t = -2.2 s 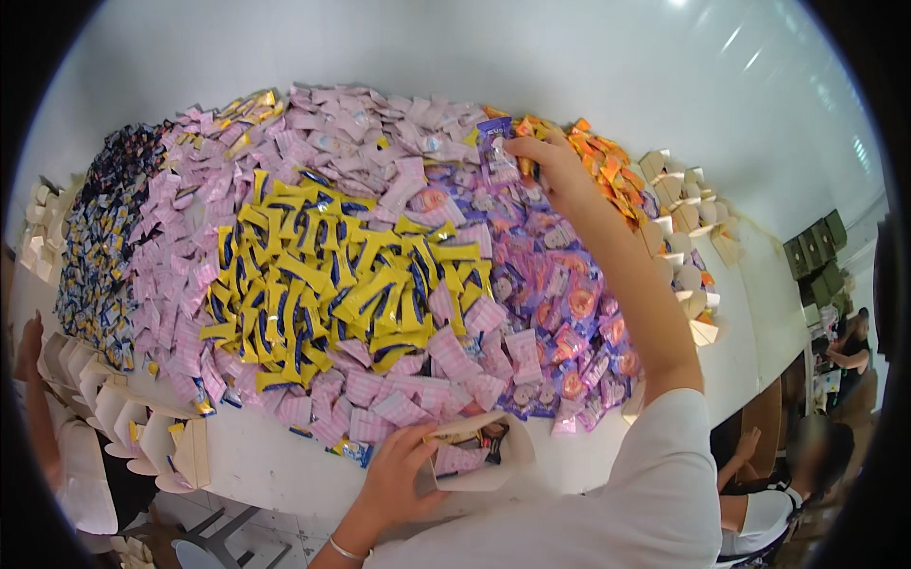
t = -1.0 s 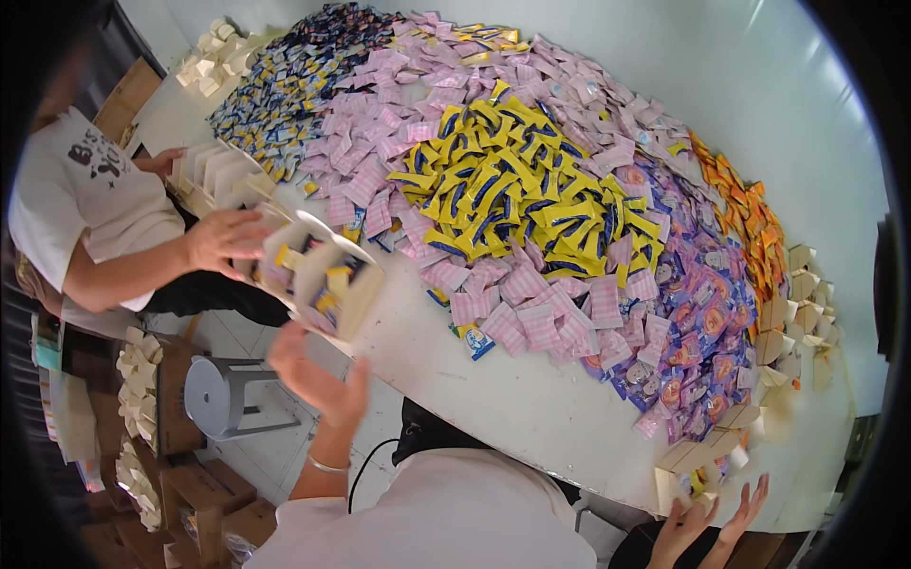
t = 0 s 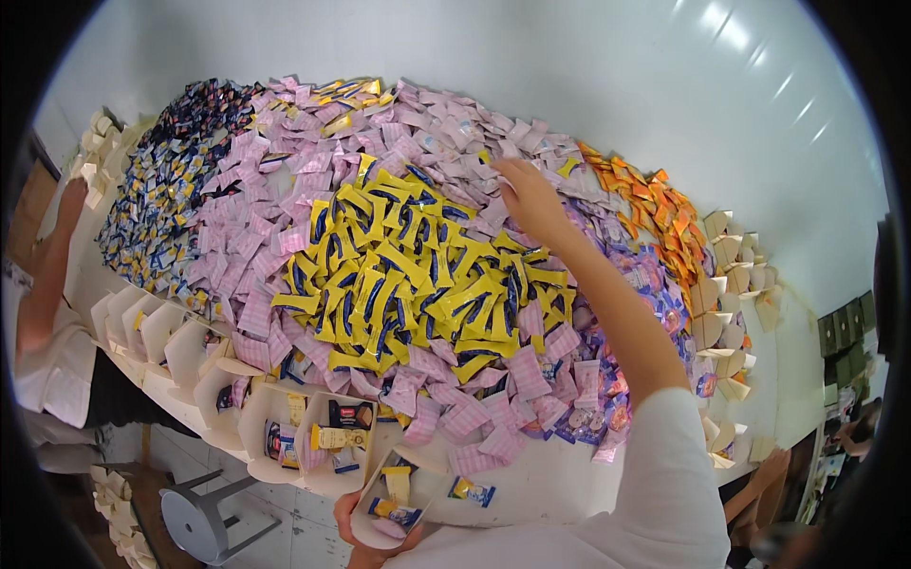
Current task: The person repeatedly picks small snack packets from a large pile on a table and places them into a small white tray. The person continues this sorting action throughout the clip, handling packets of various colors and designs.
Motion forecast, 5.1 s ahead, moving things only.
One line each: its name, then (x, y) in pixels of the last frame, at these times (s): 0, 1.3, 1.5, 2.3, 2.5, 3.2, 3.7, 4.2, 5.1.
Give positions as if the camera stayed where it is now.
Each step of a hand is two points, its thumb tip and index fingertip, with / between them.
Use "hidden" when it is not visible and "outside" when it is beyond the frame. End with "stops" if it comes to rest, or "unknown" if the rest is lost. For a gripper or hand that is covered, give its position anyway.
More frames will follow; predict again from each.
small white cardboard tray: (394, 501) (516, 499) (510, 463) (529, 473) (530, 471) (537, 469) (540, 465) (533, 473) (692, 452)
bunch of assorted snack packets: hidden (436, 192) (474, 163) (634, 212) (667, 238) (594, 285) (657, 356) (530, 464) (699, 442)
left hand: (421, 522)/(351, 504) (482, 526)/(494, 472) (478, 499)/(488, 437) (500, 511)/(501, 455) (491, 506)/(504, 449) (499, 497)/(506, 446) (503, 493)/(504, 430) (514, 489)/(507, 425) (420, 517)/(382, 515)
right hand: (506, 188)/(498, 171) (429, 207)/(439, 191) (457, 163)/(468, 154) (631, 210)/(628, 210) (665, 221)/(654, 216) (578, 311)/(586, 284) (641, 375)/(635, 343) (526, 507)/(537, 465) (692, 461)/(698, 449)

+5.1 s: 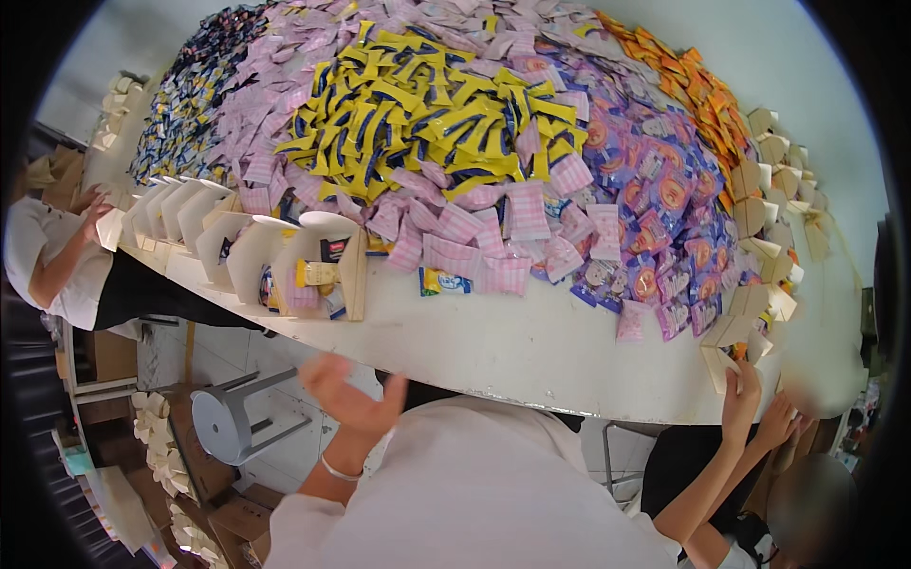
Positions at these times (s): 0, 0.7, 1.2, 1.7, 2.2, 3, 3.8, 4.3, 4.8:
small white cardboard tray: (730, 358) (759, 325) hidden hidden hidden hidden hidden hidden hidden
small white cardboard tray: (327, 267) (342, 327) (503, 302) (483, 310) (491, 310) (487, 315) (479, 311) (482, 308) (484, 320)
bunch of assorted snack packets: hidden hidden (504, 37) (468, 85) (621, 24) (707, 85) (520, 313) (483, 303) (476, 326)
left hand: (405, 377)/(355, 362) (367, 374)/(289, 347) (468, 367)/(484, 297) (464, 373)/(451, 297) (460, 366)/(439, 292) (454, 370)/(432, 295) (472, 354)/(445, 271) (478, 351)/(461, 276) (488, 355)/(473, 295)
right hand: (729, 374)/(737, 360) (532, 68)/(525, 45) (500, 27)/(491, 31) (479, 100)/(470, 87) (621, 37)/(630, 32) (690, 77)/(695, 87) (523, 323)/(518, 282) (509, 333)/(505, 314) (498, 352)/(501, 337)

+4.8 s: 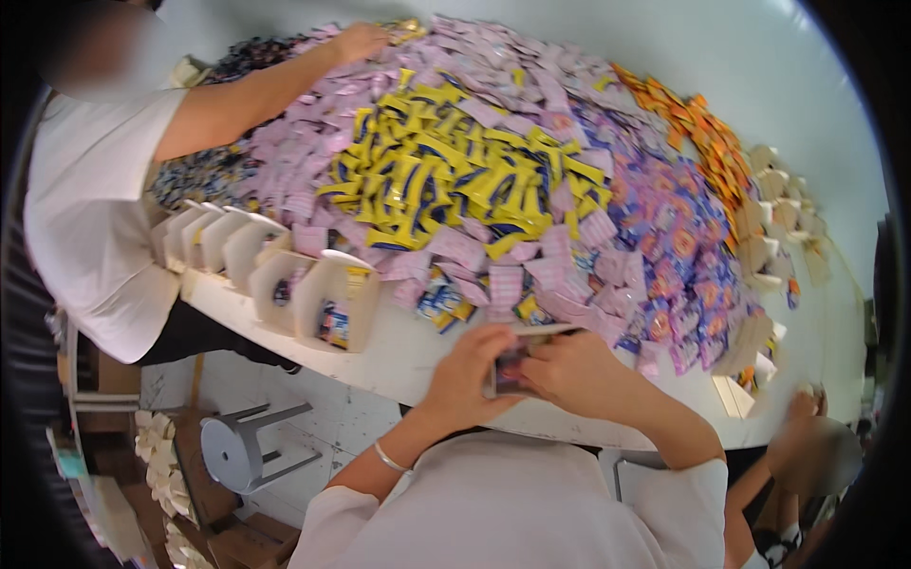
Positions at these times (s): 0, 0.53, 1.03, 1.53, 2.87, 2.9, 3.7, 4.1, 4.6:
small white cardboard tray: (524, 360) (651, 410) (741, 389) (775, 348) hidden hidden hidden hidden hidden
small white cardboard tray: (339, 302) (339, 302) (339, 302) (336, 302) (554, 355) (554, 356) (546, 360) (539, 365) (539, 363)
bunch of assorted snack packets: (512, 366) (647, 410) hidden hidden hidden hidden hidden hidden hidden
bunch of assorted snack packets: hidden hidden hidden hidden (502, 147) (500, 148) (674, 140) (643, 133) (655, 155)
left hand: (521, 392)/(513, 337) (591, 445)/(615, 388) (381, 402)/(339, 389) (363, 346)/(293, 334) (522, 408)/(519, 353) (522, 408)/(520, 355) (517, 405)/(509, 333) (508, 409)/(506, 340) (512, 398)/(511, 336)
right hand: (531, 389)/(533, 375) (651, 456)/(657, 457) (748, 400)/(754, 404) (734, 282)/(743, 261) (495, 157)/(504, 138) (493, 159)/(499, 140) (668, 140)/(680, 144) (635, 135)/(656, 143) (634, 183)/(638, 166)

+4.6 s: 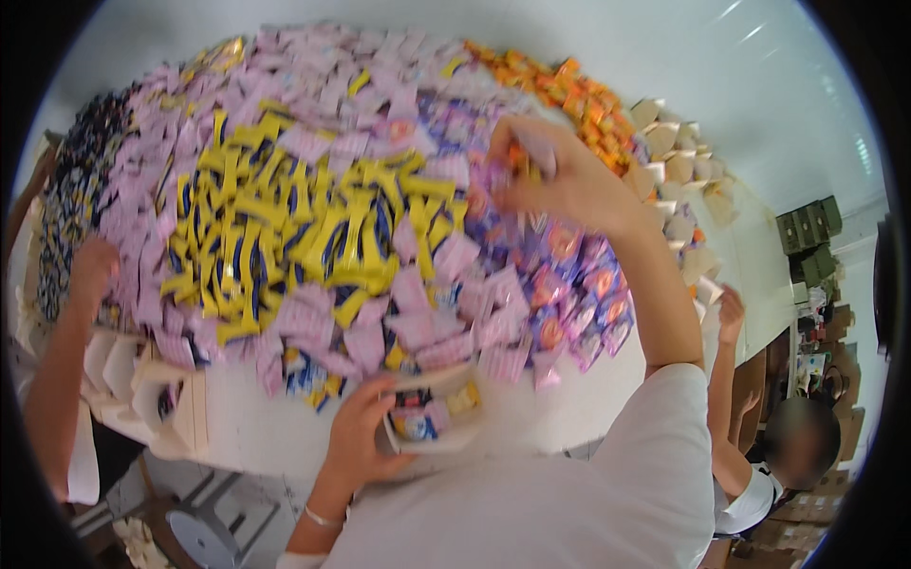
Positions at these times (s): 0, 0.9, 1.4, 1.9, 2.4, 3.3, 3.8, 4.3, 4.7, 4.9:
small white cardboard tray: (431, 411) (535, 453) (669, 346) (671, 344) (671, 344) hidden hidden hidden hidden hidden
small white cardboard tray: (174, 408) (174, 408) (174, 408) (254, 444) (414, 416) stops
bunch of assorted snack packets: (524, 165) (538, 446) hidden hidden hidden hidden hidden hidden hidden hidden
bunch of assorted snack packets: hidden hidden hidden hidden (352, 96) (494, 92) (587, 137) (591, 135) (578, 139) (575, 133)
left hand: (417, 445)/(393, 397) (494, 490)/(483, 449) (200, 431)/(145, 443) (286, 476)/(211, 461) (406, 461)/(383, 412) (396, 453)/(362, 409) (386, 449)/(353, 406) (381, 455)/(349, 411) (388, 452)/(351, 412) (393, 448)/(356, 409)
right hand: (499, 206)/(503, 181) (571, 470)/(562, 462) (683, 342)/(692, 327) (415, 127)/(407, 114) (348, 94)/(344, 83) (483, 108)/(477, 99) (584, 141)/(595, 134) (595, 131)/(603, 124) (567, 149)/(573, 145) (568, 149)/(573, 134)

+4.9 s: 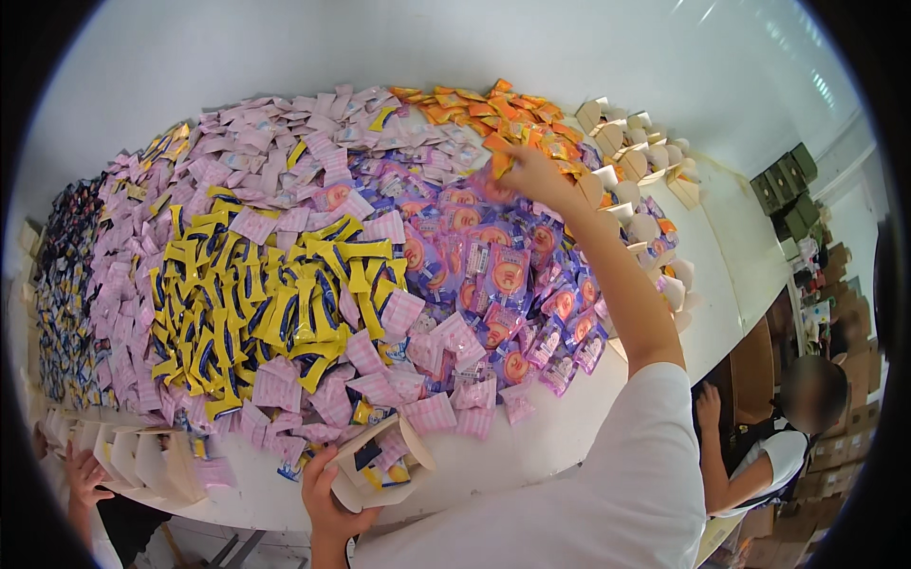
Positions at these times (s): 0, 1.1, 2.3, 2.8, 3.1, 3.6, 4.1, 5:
small white cardboard tray: (380, 464) (404, 468) (644, 360) (636, 373) (636, 373) hidden hidden hidden
small white cardboard tray: hidden (271, 504) (271, 504) (270, 491) (291, 521) (366, 449) stops
bunch of assorted snack packets: (497, 159) (394, 462) hidden hidden hidden hidden hidden hidden
bunch of assorted snack packets: hidden hidden hidden hidden hidden hidden (278, 163) (246, 249)
left hand: (380, 496)/(333, 467) (419, 488)/(383, 446) (370, 546)/(322, 562) (305, 520)/(240, 525) (321, 540)/(257, 541) (370, 493)/(319, 441) (373, 494)/(329, 442) (371, 490)/(313, 440)
right hand: (492, 178)/(497, 161) (427, 474)/(418, 469) (663, 372)/(667, 373) (360, 518)/(325, 493) (288, 436)/(260, 411) (286, 199)/(291, 202) (275, 145)/(267, 159) (248, 272)/(231, 258)

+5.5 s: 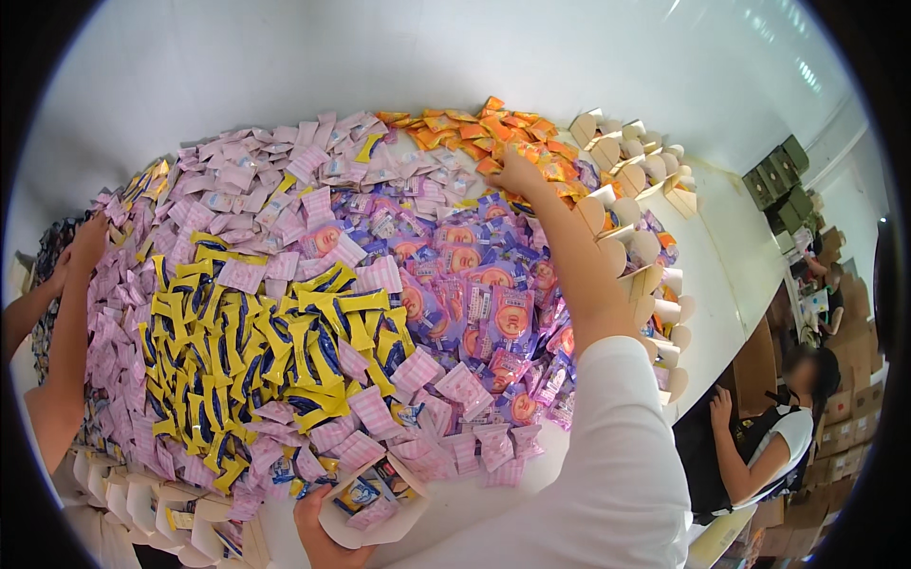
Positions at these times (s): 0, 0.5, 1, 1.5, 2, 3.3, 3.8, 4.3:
small white cardboard tray: (373, 502) (368, 501) (385, 512) (456, 514) (611, 459) (658, 375) stops
small white cardboard tray: (232, 536) (232, 536) (232, 536) (232, 536) (232, 536) (334, 567) (414, 510) (412, 507)
bunch of assorted snack packets: (495, 165) (535, 239) (552, 288) (464, 522) (617, 460) hidden hidden hidden
bunch of assorted snack packets: hidden hidden hidden hidden hidden hidden (275, 186) (242, 272)
left hand: (375, 528)/(331, 495) (375, 535)/(309, 495) (393, 550)/(331, 505) (454, 524)/(425, 483) (433, 567)/(384, 548) outside (418, 534)/(382, 492) (411, 531)/(373, 494)
right hand: (482, 175)/(500, 167) (516, 261)/(526, 237) (533, 310)/(553, 277) (489, 539)/(469, 512) (617, 491)/(627, 490) (370, 215)/(365, 196) (278, 193)/(279, 185) (250, 298)/(260, 280)

